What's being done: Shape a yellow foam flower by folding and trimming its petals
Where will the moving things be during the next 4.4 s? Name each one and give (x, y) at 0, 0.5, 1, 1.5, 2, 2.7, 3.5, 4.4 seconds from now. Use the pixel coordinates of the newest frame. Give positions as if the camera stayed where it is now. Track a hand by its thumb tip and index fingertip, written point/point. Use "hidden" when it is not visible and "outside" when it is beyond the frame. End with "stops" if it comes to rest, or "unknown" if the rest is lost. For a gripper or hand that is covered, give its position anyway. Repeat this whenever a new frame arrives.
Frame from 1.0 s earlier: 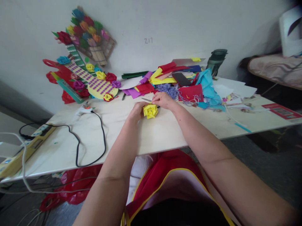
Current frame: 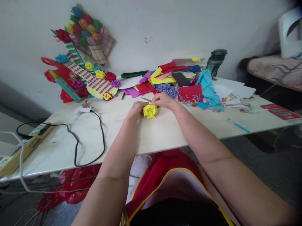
yellow foam flower: (150, 111) (151, 112) (151, 110) (152, 109) (152, 109) (146, 103) (148, 102) (150, 104)
thin wooden stick: (155, 101) (155, 102) (156, 100) (164, 100) (165, 99) (160, 94) (155, 92) (155, 93)
left hand: (150, 103)/(150, 104) (150, 104)/(149, 105) (151, 103)/(151, 103) (153, 107)/(152, 104) (152, 108)/(150, 103) (147, 102)/(143, 99) (146, 103)/(143, 96) (148, 100)/(147, 96)
right hand: (153, 104)/(151, 105) (152, 104)/(152, 106) (152, 102)/(151, 104) (152, 101)/(151, 102) (153, 102)/(151, 102) (157, 96)/(157, 97) (154, 96)/(152, 97) (155, 99)/(154, 99)

